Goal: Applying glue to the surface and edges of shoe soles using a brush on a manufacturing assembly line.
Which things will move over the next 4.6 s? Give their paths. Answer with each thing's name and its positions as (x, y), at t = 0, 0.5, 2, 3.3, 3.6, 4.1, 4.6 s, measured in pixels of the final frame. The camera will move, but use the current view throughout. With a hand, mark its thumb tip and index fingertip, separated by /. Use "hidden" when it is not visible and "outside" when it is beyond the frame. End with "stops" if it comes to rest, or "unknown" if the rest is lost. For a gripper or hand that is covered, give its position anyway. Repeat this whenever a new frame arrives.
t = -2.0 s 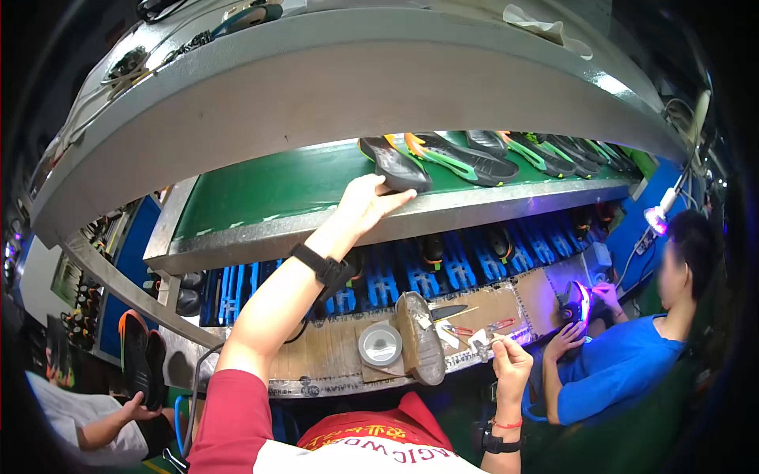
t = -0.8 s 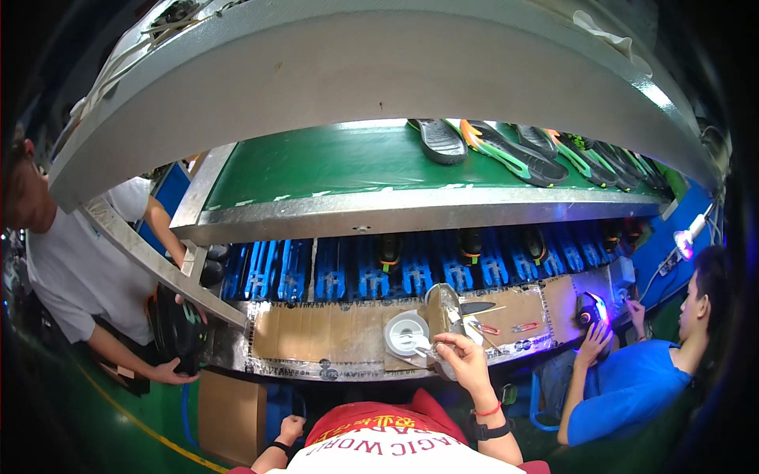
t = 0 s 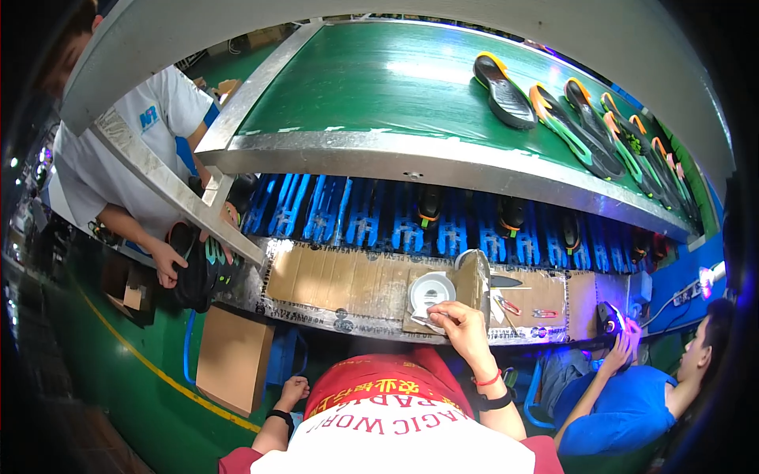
small glue brush with white tip: (427, 320) (420, 317) (419, 322) (407, 317) (404, 317) (399, 320) (390, 321)
left hand: (305, 382)/(306, 380) (307, 379)/(307, 377) (326, 370)/(323, 369) (322, 370)/(321, 370) (320, 371)/(319, 370) stops
right hand: (435, 318)/(432, 311) (428, 319)/(426, 314) (428, 322)/(427, 319) (416, 319)/(414, 316) (415, 319)/(412, 316) (409, 320)/(407, 318) (402, 322)/(400, 319)

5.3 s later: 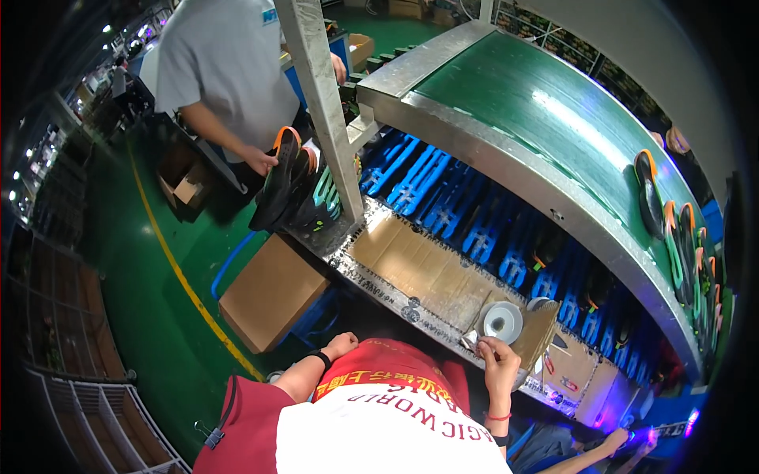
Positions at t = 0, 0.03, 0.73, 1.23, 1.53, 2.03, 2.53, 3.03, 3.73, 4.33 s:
small glue brush with white tip: (473, 341) (473, 341) (459, 337) (449, 338) (447, 337) (471, 350) (493, 325) (492, 318) stops
black shoe sole with orange and green trim: (315, 193) (315, 193) (305, 180) (314, 188) (321, 244) (471, 266) (482, 273) (498, 276) (488, 265) (475, 264)
stack of black, green and orange soles: (330, 194) (330, 194) (326, 191) (329, 208) (343, 257) (478, 276) (476, 283) (501, 257) stops
left hand: (357, 344)/(355, 343) (357, 344)/(355, 342) (288, 208)/(304, 217) (296, 246)/(306, 239) (291, 309)/(303, 302) (408, 300)/(416, 300) (405, 298)/(394, 289) (407, 292)/(399, 292) (402, 285)/(411, 291) (414, 270)/(447, 293)
right hand: (484, 344)/(483, 340) (484, 344)/(483, 341) (468, 342)/(468, 339) (457, 344)/(458, 339) (456, 341)/(456, 338) (480, 354)/(481, 350) (492, 331)/(495, 331) (492, 322)/(496, 323) stops

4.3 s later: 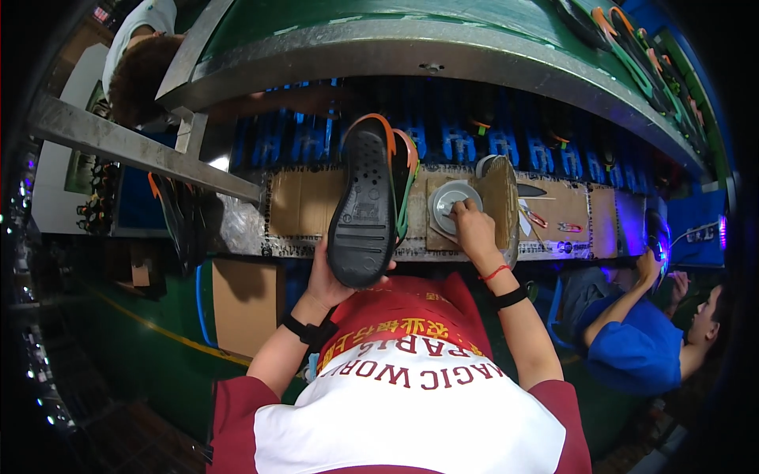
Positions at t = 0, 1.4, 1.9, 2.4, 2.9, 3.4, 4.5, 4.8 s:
small glue brush with white tip: (451, 211) (423, 242) (423, 244) (429, 235) (440, 219) (448, 208) (452, 188) (450, 203)
black shoe sole with orange and green trim: (363, 201) (368, 292) (367, 292) (359, 292) (357, 293) (345, 268) (408, 155) (409, 154)
left hand: (327, 227)/(379, 224) (383, 225)/(351, 180) (385, 220)/(359, 183) (347, 197)/(353, 168) (390, 221)/(358, 167) (373, 201)/(371, 174) (423, 275)/(376, 156) (422, 273)/(377, 157)
right hand: (454, 215)/(459, 213) (441, 239)/(441, 231) (442, 240)/(440, 233) (447, 230)/(446, 225) (456, 221)/(456, 212) (463, 216)/(466, 206) (469, 194)/(473, 183) (468, 205)/(472, 192)

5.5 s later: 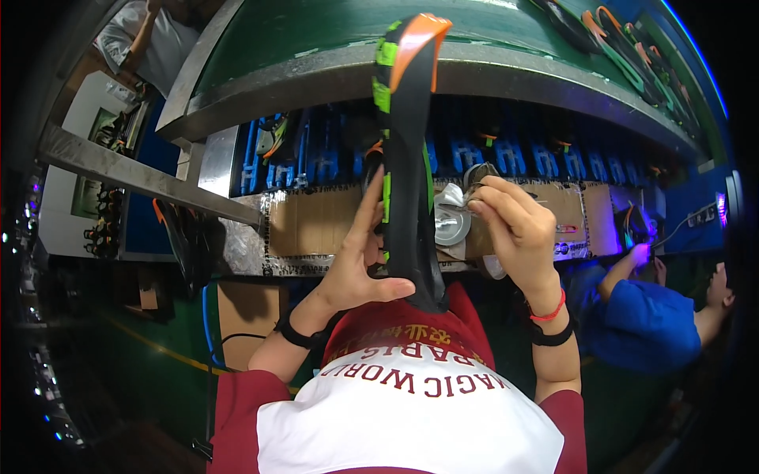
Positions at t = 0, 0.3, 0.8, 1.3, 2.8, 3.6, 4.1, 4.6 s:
small glue brush with white tip: (457, 199) (468, 250) (468, 248) (549, 239) (369, 249) (382, 243) (404, 242) (407, 245)
black shoe sole with orange and green trim: (410, 166) (365, 164) (403, 156) (475, 58) (507, 1) stops
black shoe sole with orange and green trim: (177, 243) (177, 243) (177, 243) (177, 243) (194, 238) (223, 291) (250, 271) (266, 243)
black shoe sole with orange and green trim: hidden hidden hidden hidden (213, 229) (247, 264) (288, 247) (304, 219)
stack of black soles with orange heels: (199, 245) (199, 245) (199, 245) (199, 245) (202, 233) (225, 258) (256, 238) (271, 205)
left hand: (416, 288)/(375, 171) (401, 311)/(378, 210) (413, 314)/(387, 201) (431, 35)/(504, 61) (201, 274)/(208, 271) (250, 320)/(245, 313) (284, 313)/(261, 303) (301, 271)/(265, 270)
right hand: (479, 204)/(482, 196) (486, 245)/(489, 238) (487, 248)/(490, 241) (560, 248)/(562, 237) (380, 244)/(382, 241) (393, 237)/(394, 236) (416, 235)/(417, 236) (417, 240)/(418, 241)

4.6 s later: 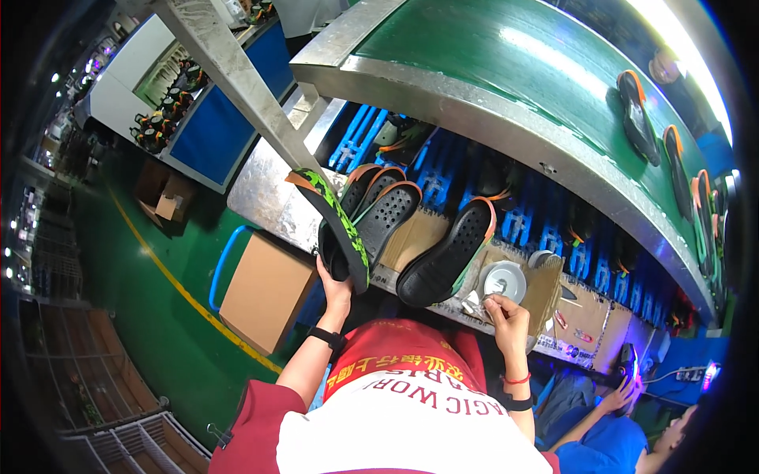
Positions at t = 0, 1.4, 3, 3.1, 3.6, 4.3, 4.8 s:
small glue brush with white tip: (476, 302) (494, 285) (499, 297) (499, 298) (502, 294) (513, 271) (508, 292)
black shoe sole with orange and green trim: (336, 230) (402, 226) (449, 218) (451, 220) (475, 222) (491, 224) (426, 302)
black shoe sole with orange and green trim: (382, 225) (412, 227) stops
stack of black soles with orange heels: (362, 199) hidden hidden hidden (376, 205) stops
left hand: (355, 272)/(318, 253) (355, 234)/(406, 215) (433, 332)/(451, 305) (441, 331)/(453, 304) (443, 334)/(454, 212) (448, 334)/(458, 198) (455, 292)/(466, 233)
right hand: (488, 303)/(486, 302) (495, 288)/(500, 289) (513, 301)/(517, 294) (513, 303)/(518, 294) (513, 301)/(520, 291) (527, 282)/(534, 273) (526, 295)/(531, 288)

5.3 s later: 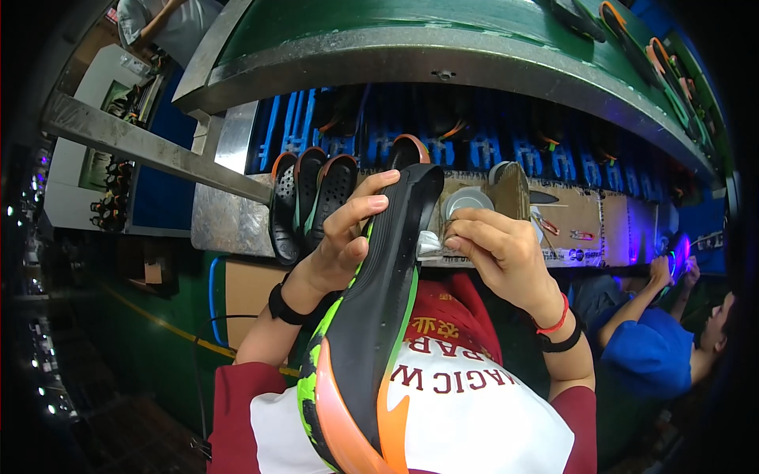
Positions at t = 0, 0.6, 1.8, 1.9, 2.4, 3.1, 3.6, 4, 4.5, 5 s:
small glue brush with white tip: (435, 245) (432, 249) (578, 237) (530, 236) (464, 223) (462, 213) (464, 214) (425, 230) (425, 233) (424, 241)
black shoe sole with orange and green trim: (374, 314) (372, 313) outside (534, 8) stops
black shoe sole with orange and green trim: (331, 201) (331, 201) (331, 201) (331, 201) (332, 211) (327, 231) (311, 178) (315, 161) (309, 165) (307, 166)
left hand: (385, 246)/(370, 205) (383, 245)/(366, 200) (524, 19)/(539, 32) (502, 133)/(500, 118) (319, 223)/(302, 209) (303, 258)/(318, 232) (284, 253)/(335, 183) (371, 290)/(317, 183) (383, 292)/(314, 191) (383, 290)/(325, 190)
right hand: (455, 242)/(455, 232) (451, 243)/(452, 235) (588, 245)/(587, 236) (544, 241)/(545, 234) (468, 226)/(473, 225) (461, 219)/(467, 217) (476, 212)/(477, 209) (443, 231)/(445, 222) stops

